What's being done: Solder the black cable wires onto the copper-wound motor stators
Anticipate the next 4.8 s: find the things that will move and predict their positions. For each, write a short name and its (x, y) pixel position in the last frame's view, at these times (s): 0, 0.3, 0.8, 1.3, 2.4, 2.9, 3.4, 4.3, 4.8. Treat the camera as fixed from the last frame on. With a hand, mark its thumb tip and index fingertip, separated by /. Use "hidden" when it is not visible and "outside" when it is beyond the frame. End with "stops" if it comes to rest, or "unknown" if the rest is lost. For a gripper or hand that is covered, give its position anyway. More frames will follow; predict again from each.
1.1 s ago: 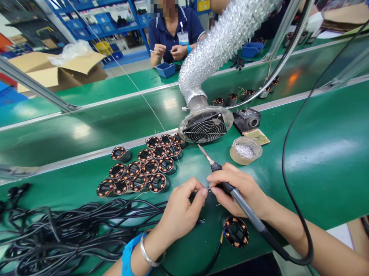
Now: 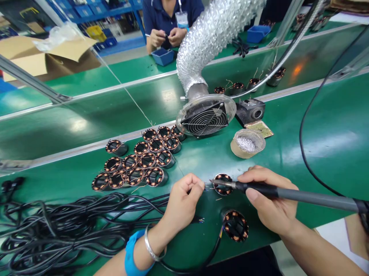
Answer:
soldering iron: (283, 193) (279, 196) (278, 223) (281, 218) (281, 216) (279, 217) (283, 216) (262, 201) (234, 202)
thin silver solder wire: (137, 105) (139, 105) (140, 107) (141, 108) (143, 108) (143, 110) (143, 111) (140, 108) (149, 107)
right hand: (248, 187)/(241, 183) (245, 189)/(238, 185) (243, 207)/(231, 201) (248, 207)/(238, 198) (249, 206)/(238, 196) (247, 207)/(234, 199) (251, 207)/(240, 197) (230, 184)/(219, 177) (212, 185)/(200, 184)

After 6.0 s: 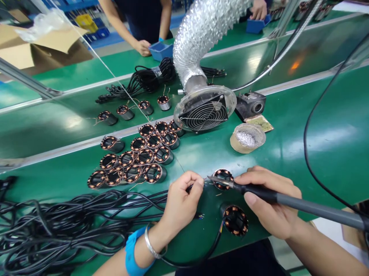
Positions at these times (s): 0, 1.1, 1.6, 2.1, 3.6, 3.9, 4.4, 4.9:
soldering iron: (283, 199) (283, 218) (283, 217) (256, 202) (247, 199) (291, 209) (290, 197) (292, 229)
thin silver solder wire: (137, 105) (138, 106) (137, 106) (137, 104) (135, 98) (140, 99) (145, 100) (146, 103)
right hand: (247, 191)/(237, 185) (251, 204)/(238, 196) (250, 202)/(238, 193) (224, 180)/(214, 179) (222, 181)/(212, 177) (250, 193)/(239, 178) (254, 188)/(248, 183) (254, 210)/(244, 202)

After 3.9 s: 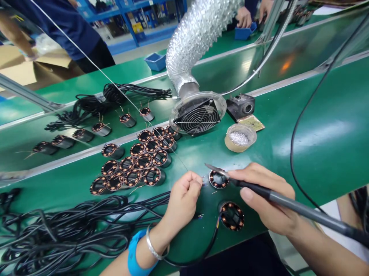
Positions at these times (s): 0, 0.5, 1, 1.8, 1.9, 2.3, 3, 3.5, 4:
soldering iron: (276, 198) (277, 188) (276, 216) (278, 209) (267, 207) (233, 205) (239, 211) (242, 199) (267, 207)
thin silver solder wire: (137, 108) (142, 108) (143, 111) (144, 110) (143, 109) (143, 107) (122, 113) (119, 116) (120, 116)
left hand: (201, 177)/(199, 188) (200, 177)/(199, 189) (200, 178)/(200, 189) (201, 177)/(200, 189) (201, 177)/(200, 190) (204, 181)/(203, 199) (210, 183)/(204, 196) (209, 182)/(202, 192) (206, 181)/(202, 192)
right hand: (241, 188)/(229, 174) (246, 183)/(239, 179) (245, 203)/(234, 195) (245, 195)/(237, 182) (235, 188)/(228, 174) (215, 186)/(201, 184) (218, 190)/(206, 188) (219, 185)/(212, 179) (236, 189)/(226, 175)

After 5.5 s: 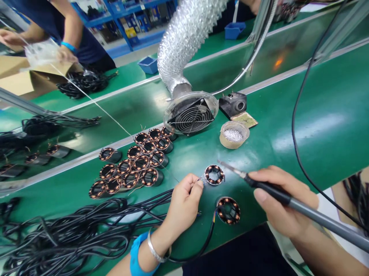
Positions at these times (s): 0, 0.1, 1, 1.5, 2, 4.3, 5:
soldering iron: (291, 202) (294, 187) (231, 184) (228, 181) (228, 178) (146, 106) (187, 124)
copper-wound stator: (214, 175) (214, 175) hidden hidden hidden (127, 110) (144, 106)
copper-wound stator: (228, 210) (228, 210) (228, 210) (228, 210) (228, 210) (128, 126) (140, 112)
black power cable: (202, 248) (202, 248) (206, 243) (207, 239) (207, 241) outside (67, 118)
thin silver solder wire: (116, 122) (116, 122) (99, 114) (110, 114) (106, 115) hidden hidden
left hand: (201, 180)/(198, 192) (201, 180)/(198, 192) (201, 182)/(200, 190) (207, 178)/(207, 185) (200, 179)/(203, 188) outside (92, 135)/(96, 144)
right hand: (257, 185)/(252, 175) (258, 169)/(259, 157) (213, 178)/(204, 175) (211, 178)/(202, 172) (208, 176)/(198, 170) (137, 112)/(117, 101) (129, 100)/(133, 93)

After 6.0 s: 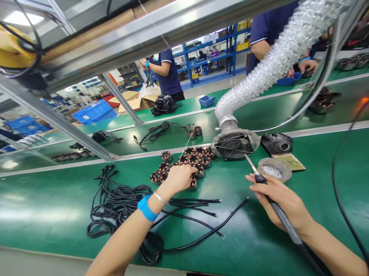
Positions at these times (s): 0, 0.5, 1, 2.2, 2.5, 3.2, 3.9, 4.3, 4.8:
soldering iron: (274, 205) (267, 208) (264, 220) (268, 217) (270, 219) (292, 217) (280, 207) (268, 206) (258, 204)
copper-wound stator: (191, 182) (220, 190) (246, 213) (250, 207) (251, 207) (257, 199) stops
copper-wound stator: (198, 172) (236, 180) stops
black power cable: (199, 240) (199, 240) (199, 240) (199, 240) (199, 240) (232, 220) (226, 201) (227, 199) (227, 202)
left hand: (189, 178)/(196, 172) (220, 184)/(216, 184) (227, 200)/(222, 205) (246, 217)/(235, 218) (247, 205)/(242, 222) (236, 217)/(231, 221) (250, 187)/(242, 193) (240, 194)/(239, 197) (240, 201)/(240, 204)
right hand: (257, 191)/(249, 189) (251, 201)/(249, 193) (254, 222)/(244, 206) (252, 217)/(250, 198) (254, 217)/(249, 199) (267, 212)/(268, 195) (251, 196)/(255, 182) (249, 197)/(244, 186) (242, 198)/(233, 188)

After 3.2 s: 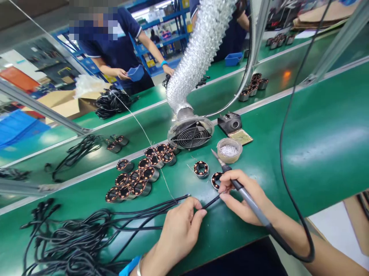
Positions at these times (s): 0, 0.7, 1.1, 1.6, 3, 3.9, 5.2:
soldering iron: (243, 193) (232, 189) (221, 194) (215, 192) (230, 179) (253, 174) (249, 184)
black power cable: (205, 208) (194, 194) (196, 191) (198, 193) (188, 197) stops
left hand: (202, 209)/(200, 213) (204, 179)/(202, 185) (202, 185)/(202, 188) (204, 191)/(205, 195) (202, 177)/(201, 181) (202, 176)/(201, 183) (203, 177)/(202, 185)
right hand: (225, 195)/(223, 180) (208, 186)/(208, 173) (206, 189)/(197, 182) (202, 190)/(191, 184) (215, 170)/(205, 166) (232, 174)/(226, 171) (231, 184)/(222, 178)

